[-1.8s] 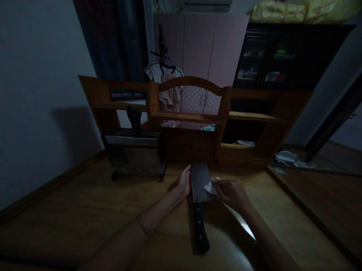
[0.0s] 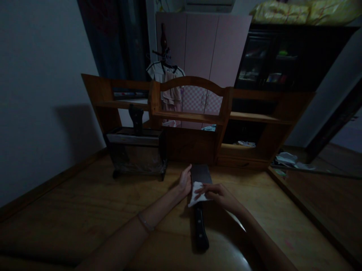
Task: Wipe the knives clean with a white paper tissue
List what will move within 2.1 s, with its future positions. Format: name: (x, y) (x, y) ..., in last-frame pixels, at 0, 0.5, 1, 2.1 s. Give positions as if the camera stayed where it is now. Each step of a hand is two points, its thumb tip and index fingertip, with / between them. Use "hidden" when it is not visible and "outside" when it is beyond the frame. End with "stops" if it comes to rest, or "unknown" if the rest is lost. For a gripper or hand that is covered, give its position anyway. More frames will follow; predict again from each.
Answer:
white paper tissue: (197, 193) (204, 197) (217, 197) (205, 176)
left hand: (192, 165)/(201, 167) (193, 165)/(201, 167) (195, 169)/(200, 168) (192, 181)/(196, 176)
right hand: (208, 195)/(199, 196) (213, 192)/(206, 198) (218, 185)/(220, 195) (211, 187)/(203, 175)

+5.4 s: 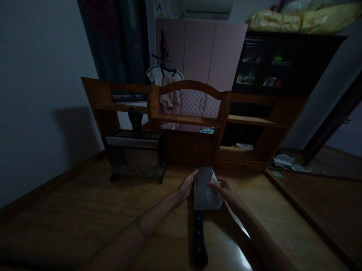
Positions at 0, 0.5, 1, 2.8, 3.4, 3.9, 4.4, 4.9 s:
steel cleaver with black handle: (203, 205) (211, 206) (216, 210) hidden (202, 210) stops
white paper tissue: (215, 188) (221, 190) (225, 186) (200, 178) (201, 178) (202, 177) (200, 176) (197, 174)
left hand: (200, 171)/(208, 174) (202, 176)/(207, 175) (210, 183)/(213, 181) (202, 177)/(192, 165) (201, 177)/(187, 163) (209, 188)/(216, 179) (207, 186)/(214, 177) (202, 182)/(207, 173)
right hand: (211, 183)/(209, 182) (218, 182)/(218, 182) (218, 183)/(217, 183) unknown

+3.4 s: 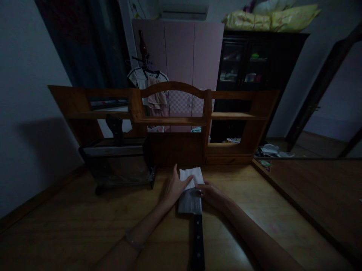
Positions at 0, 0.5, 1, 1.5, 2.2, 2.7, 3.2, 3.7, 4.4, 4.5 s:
white paper tissue: (192, 178) (192, 177) (190, 175) (187, 174) (193, 175) (194, 176) (193, 177) (195, 181) (194, 184) (198, 185)
left hand: (191, 176)/(177, 164) (199, 187)/(205, 177) (198, 184)/(203, 174) (193, 181)/(197, 171) (200, 184)/(202, 170) (201, 184)/(205, 174) (200, 183)/(203, 172) (200, 185)/(208, 179) (197, 187)/(206, 182) (203, 192)/(212, 185)
right hand: (197, 187)/(194, 183) (199, 191)/(196, 182) (199, 193)/(195, 178) (202, 178)/(197, 178) (205, 173)/(193, 175) (204, 173)/(191, 175) (204, 173)/(192, 177) (208, 171)/(195, 176) (214, 169)/(201, 173) (214, 169)/(201, 173)

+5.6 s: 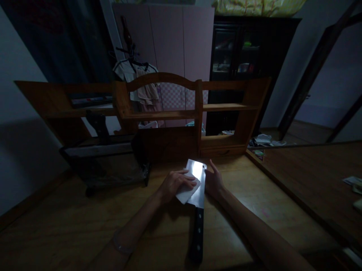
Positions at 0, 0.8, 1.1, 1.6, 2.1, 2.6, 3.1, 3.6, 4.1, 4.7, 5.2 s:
white paper tissue: (187, 189) (192, 197) (185, 191) (182, 192) (194, 199) (194, 203) (192, 207) (187, 200) (179, 195) (182, 195) (188, 190)
left hand: (184, 177)/(196, 189) (191, 183)/(199, 201) (183, 175)/(192, 194) (181, 173)/(188, 194) (192, 184)/(203, 200) (195, 189)/(210, 197) (196, 189)/(208, 203) (190, 182)/(201, 200) (179, 174)/(190, 183) (185, 176)/(190, 191) (180, 171)/(193, 178)
right hand: (209, 161)/(197, 167) (208, 163)/(200, 168) (207, 163)/(198, 167) (207, 163)/(199, 167) (207, 163)/(201, 168) (206, 163)/(202, 168) (204, 166)/(202, 168) stops

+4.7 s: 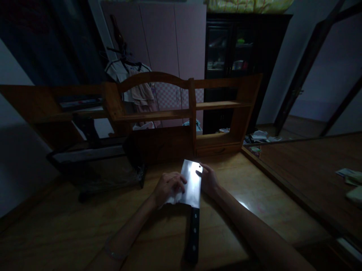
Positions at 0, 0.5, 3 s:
white paper tissue: (176, 196) (182, 191) (191, 176)
left hand: (179, 176)/(185, 191) (174, 172)/(188, 178) (190, 180)/(198, 173)

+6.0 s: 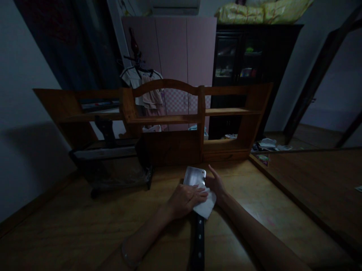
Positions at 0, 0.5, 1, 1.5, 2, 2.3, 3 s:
white paper tissue: (204, 202) (190, 193) (188, 193) (203, 201) (176, 201) (183, 205) (193, 217)
left hand: (202, 198)/(211, 201) (186, 182)/(193, 190) (186, 182)/(190, 190) (198, 195)/(208, 198) (180, 176)/(184, 194) (186, 181)/(191, 200) (194, 184)/(199, 210)

